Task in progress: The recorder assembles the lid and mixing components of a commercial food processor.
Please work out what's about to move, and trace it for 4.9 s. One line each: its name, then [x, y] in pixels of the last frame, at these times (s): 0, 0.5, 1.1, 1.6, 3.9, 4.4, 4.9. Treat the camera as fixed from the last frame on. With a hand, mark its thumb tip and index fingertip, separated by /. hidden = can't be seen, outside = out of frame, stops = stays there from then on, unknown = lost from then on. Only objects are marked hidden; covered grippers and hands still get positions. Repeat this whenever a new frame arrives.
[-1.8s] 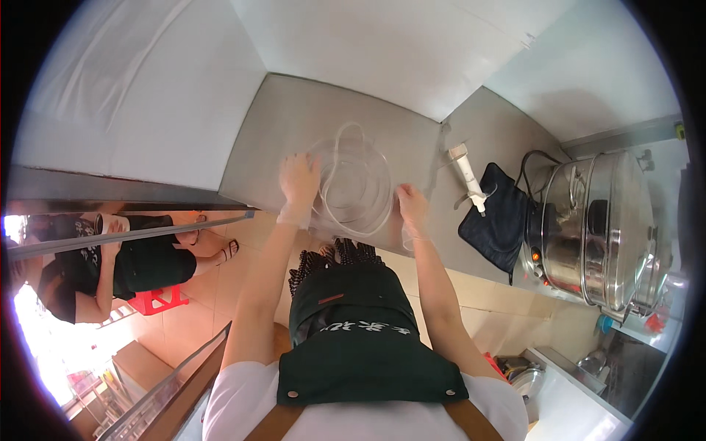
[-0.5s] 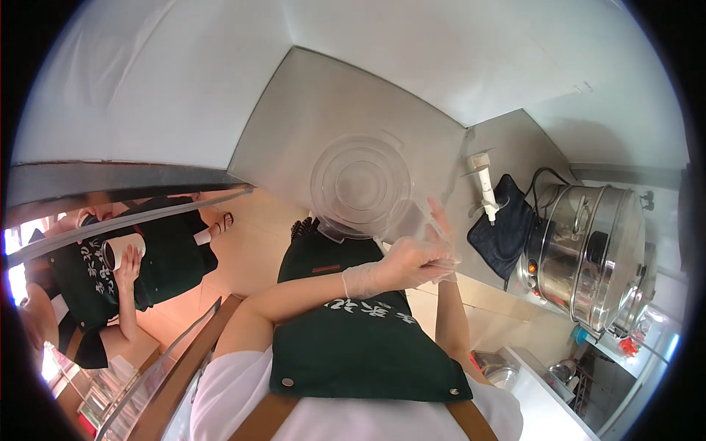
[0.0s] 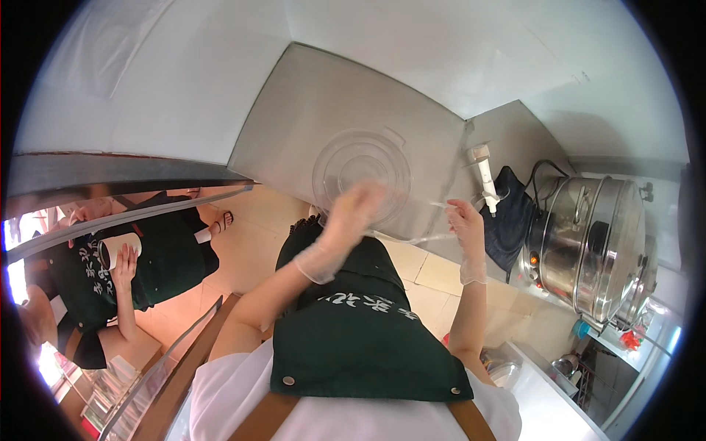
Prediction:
translucent silicone sealing ring: [410, 220] [357, 205] [353, 210] [348, 220] [354, 196] [359, 195] [360, 195]
left hand: [380, 194]/[383, 192] [312, 177]/[320, 180] [313, 202]/[318, 215] [310, 204]/[316, 213] [349, 231]/[352, 222] [339, 230]/[345, 229] [342, 235]/[358, 231]
right hand: [450, 209]/[447, 203] [406, 196]/[402, 192] [401, 221]/[392, 219] [405, 223]/[397, 213] [409, 208]/[413, 200] [424, 195]/[421, 191] [423, 190]/[420, 184]

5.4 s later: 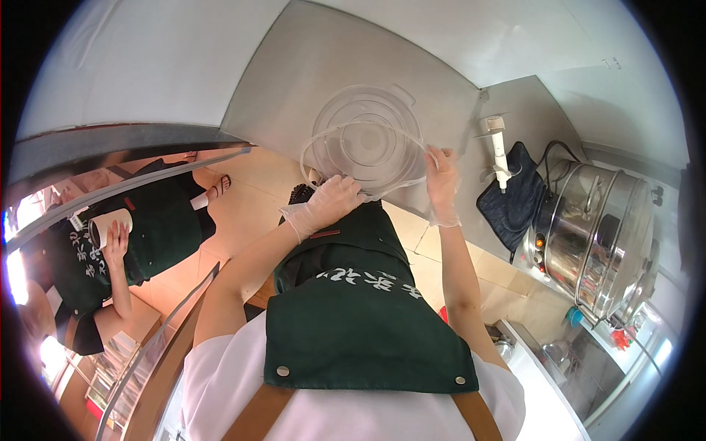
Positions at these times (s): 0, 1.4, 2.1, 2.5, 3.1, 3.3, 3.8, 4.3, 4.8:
translucent silicone sealing ring: [364, 159] [367, 158] [366, 153] stops
left hand: [354, 203]/[363, 198] [366, 206]/[375, 197] [367, 202]/[379, 192] [369, 202]/[380, 191] [369, 202]/[380, 193] [368, 202]/[379, 191] [366, 201]/[381, 190] [372, 199]/[385, 187] [382, 197]/[386, 191]
right hand: [428, 158]/[431, 148] [436, 149]/[443, 139] [427, 152]/[432, 149] [428, 138]/[432, 134] [427, 156]/[429, 154] [431, 157]/[432, 155] [426, 138]/[431, 132] [433, 133]/[434, 130] [428, 130]/[427, 127]

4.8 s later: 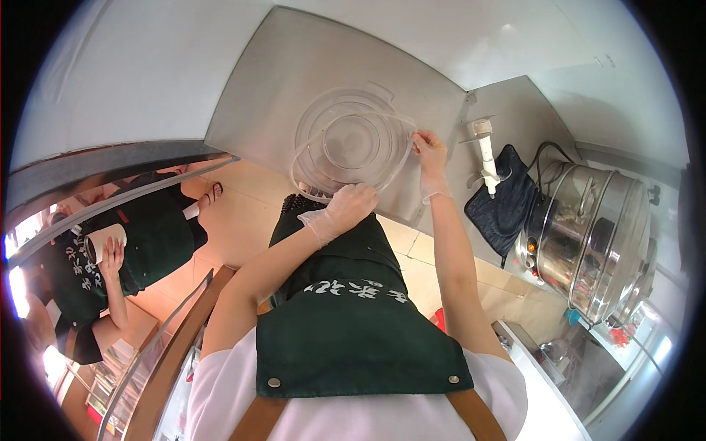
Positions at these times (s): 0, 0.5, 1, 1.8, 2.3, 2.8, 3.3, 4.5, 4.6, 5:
translucent silicone sealing ring: [352, 157] [352, 153] [351, 149] [348, 155] [348, 152] [348, 153] [350, 151] [344, 148] [343, 147] [339, 147]
clear round plastic lid: [349, 141] [350, 141] [349, 140] [343, 143] [345, 143] [344, 144] [343, 144] [340, 142] [338, 141] [334, 142]
left hand: [368, 206]/[372, 199] [372, 200]/[388, 184] [371, 198]/[388, 182] [391, 114]/[390, 109] [396, 111]/[396, 111] [384, 115]/[391, 114] [395, 110]/[401, 115] [386, 109]/[384, 106] [381, 106]/[379, 102] [370, 100]/[365, 97]
right hand: [414, 136]/[413, 134] [413, 150]/[419, 150] [403, 171]/[405, 170] [391, 166]/[396, 166] [389, 167]/[395, 167] [389, 168]/[394, 168] [390, 169]/[395, 169] [389, 167]/[392, 168] [388, 166]/[391, 167] [391, 134]/[394, 128]

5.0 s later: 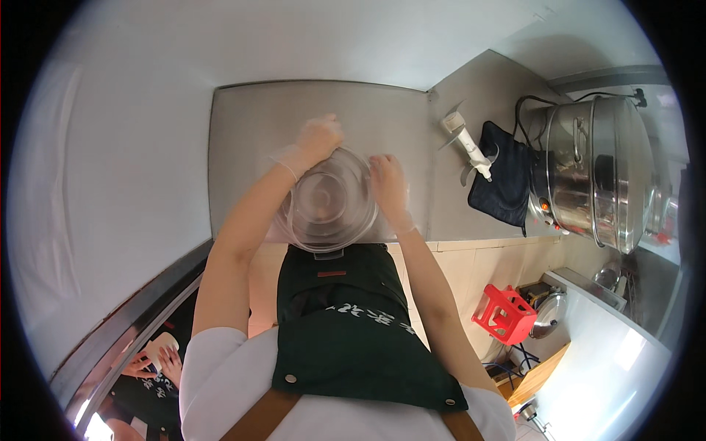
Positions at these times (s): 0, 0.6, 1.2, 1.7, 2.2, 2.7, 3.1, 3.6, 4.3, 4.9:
left hand: [340, 142]/[335, 142] [288, 142]/[284, 138] [284, 167]/[282, 163] [289, 170]/[288, 159] [288, 163]/[285, 159] [284, 157]/[283, 156] [281, 163]/[279, 164] [271, 172]/[272, 173] [274, 179]/[271, 176] [273, 204]/[274, 203]
right hand: [374, 168]/[374, 160] [352, 150]/[353, 148] [349, 149]/[350, 147] [351, 149]/[351, 147] [352, 148]/[352, 147] [349, 146]/[352, 146] [349, 145]/[353, 145] [358, 148]/[356, 141] [293, 173]/[280, 172] [281, 185]/[275, 186]

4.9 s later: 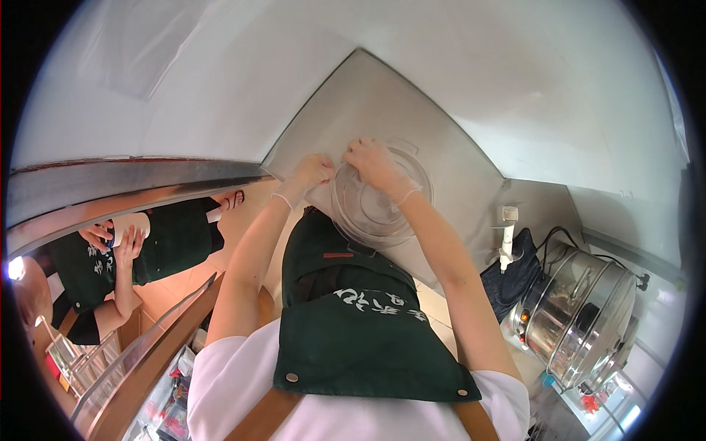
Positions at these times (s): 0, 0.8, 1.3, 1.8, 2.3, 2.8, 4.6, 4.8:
translucent silicone sealing ring: [377, 196] [390, 196] [392, 193] [393, 197] [395, 198] [394, 200] [396, 193] [397, 194]
clear round plastic lid: [381, 195] [392, 195] [395, 192] [395, 196] [396, 196] [397, 198] [395, 191] [397, 192]
left hand: [332, 175]/[332, 174] [328, 206]/[340, 195] [338, 215]/[349, 201] [335, 213]/[352, 203] [336, 212]/[347, 209] [340, 213]/[343, 212] [394, 248]/[395, 242] [396, 247]/[396, 243]
right hand: [358, 166]/[352, 162] [405, 232]/[406, 228] [370, 234]/[372, 231] [370, 240]/[373, 240] [371, 245]/[373, 244] [370, 248]/[371, 247] [445, 191]/[447, 190] [450, 190]/[452, 187]

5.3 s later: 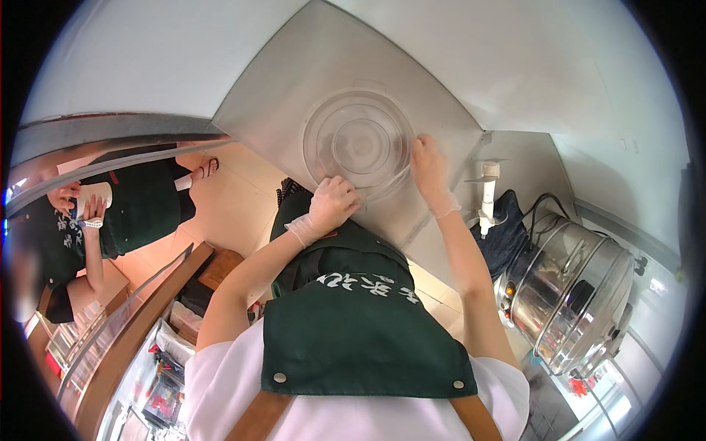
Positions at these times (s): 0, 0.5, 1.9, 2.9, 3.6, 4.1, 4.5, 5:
translucent silicone sealing ring: [359, 144] [351, 131] [350, 138] [352, 139] [349, 155] stops
clear round plastic lid: [357, 142] [351, 132] [351, 137] [353, 138] [349, 154] stops
left hand: [356, 207]/[357, 200] [316, 184]/[320, 178] [327, 196]/[329, 193] [368, 102]/[379, 89] [358, 109]/[366, 100] [363, 104]/[363, 98] [365, 95]/[363, 96] [354, 99]/[358, 100]
right hand: [415, 150]/[417, 146] [392, 180]/[391, 174] [383, 195]/[386, 192] [383, 190]/[386, 175] [398, 150]/[404, 146] [405, 142]/[408, 144] stops

